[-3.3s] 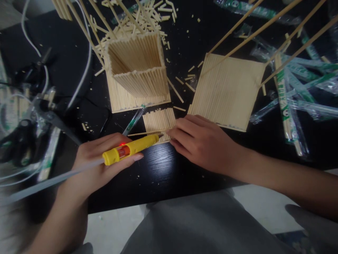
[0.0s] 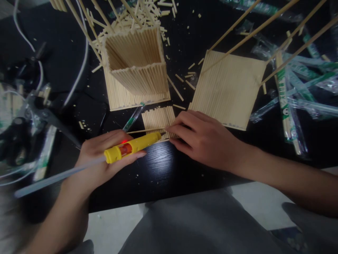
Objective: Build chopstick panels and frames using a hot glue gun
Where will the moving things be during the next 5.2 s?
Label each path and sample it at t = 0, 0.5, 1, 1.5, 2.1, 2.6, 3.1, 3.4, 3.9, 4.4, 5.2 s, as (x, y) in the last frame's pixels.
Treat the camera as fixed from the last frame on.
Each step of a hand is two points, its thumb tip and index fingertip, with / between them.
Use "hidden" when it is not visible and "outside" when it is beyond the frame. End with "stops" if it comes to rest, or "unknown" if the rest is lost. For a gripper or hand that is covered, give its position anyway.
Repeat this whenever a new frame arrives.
yellow hot glue gun: (134, 145) (135, 151) (134, 148) (135, 144) (135, 145) (126, 149) (78, 115) (91, 115) (92, 121) stops
left hand: (143, 154)/(133, 149) (145, 157)/(136, 152) (144, 157)/(136, 151) (145, 152)/(134, 149) (144, 154)/(137, 147) (133, 155)/(127, 150) (92, 127)/(82, 113) (100, 128)/(86, 111) (160, 142)/(159, 112) (163, 141)/(167, 111) (165, 142)/(163, 116)

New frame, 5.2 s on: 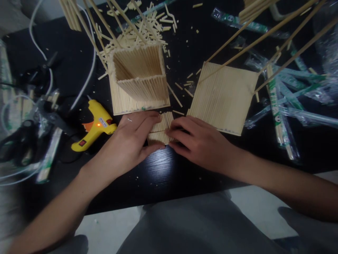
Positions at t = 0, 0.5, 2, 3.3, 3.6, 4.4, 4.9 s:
left hand: (164, 145)/(163, 121) (159, 146)/(161, 127) (147, 151)/(153, 136) (149, 151)/(155, 135) (149, 150)/(155, 135) (153, 149)/(154, 136) (154, 148)/(155, 136)

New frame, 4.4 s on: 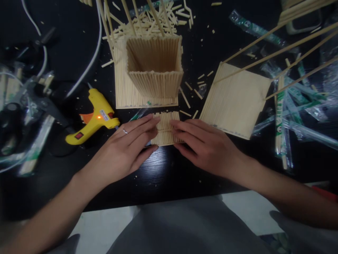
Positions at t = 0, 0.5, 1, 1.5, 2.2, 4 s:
yellow hot glue gun: (98, 116) (98, 116) (98, 116) (98, 116) (98, 116) (113, 146)
left hand: (156, 149)/(159, 135) (158, 148)/(160, 135) (162, 147)/(169, 124) (164, 146)/(173, 128) (162, 146)/(172, 128) (125, 154)/(123, 150)

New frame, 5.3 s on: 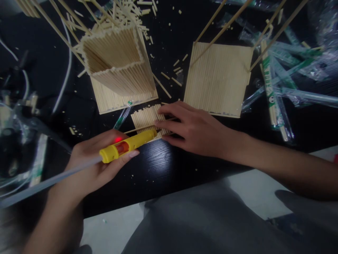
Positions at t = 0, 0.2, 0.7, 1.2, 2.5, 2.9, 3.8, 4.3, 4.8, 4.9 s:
left hand: (134, 152)/(128, 153) (134, 153)/(127, 155) (134, 154)/(125, 157) (135, 151)/(128, 153) (138, 153)/(125, 155) (138, 153)/(128, 154) (139, 153)/(125, 156) stops

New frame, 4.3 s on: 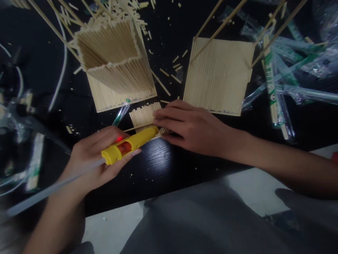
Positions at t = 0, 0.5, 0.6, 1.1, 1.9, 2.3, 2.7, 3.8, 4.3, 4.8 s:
yellow hot glue gun: (131, 143) (133, 144) (133, 145) (135, 146) (136, 147) (136, 146) (137, 146) (137, 145) (138, 146) (107, 130)
left hand: (138, 149)/(128, 150) (140, 151)/(130, 149) (140, 151)/(131, 148) (142, 152)/(129, 152) (140, 153)/(134, 151) (140, 152)/(132, 151) (142, 153)/(131, 154) (136, 150)/(140, 146) (138, 150)/(137, 145) unknown

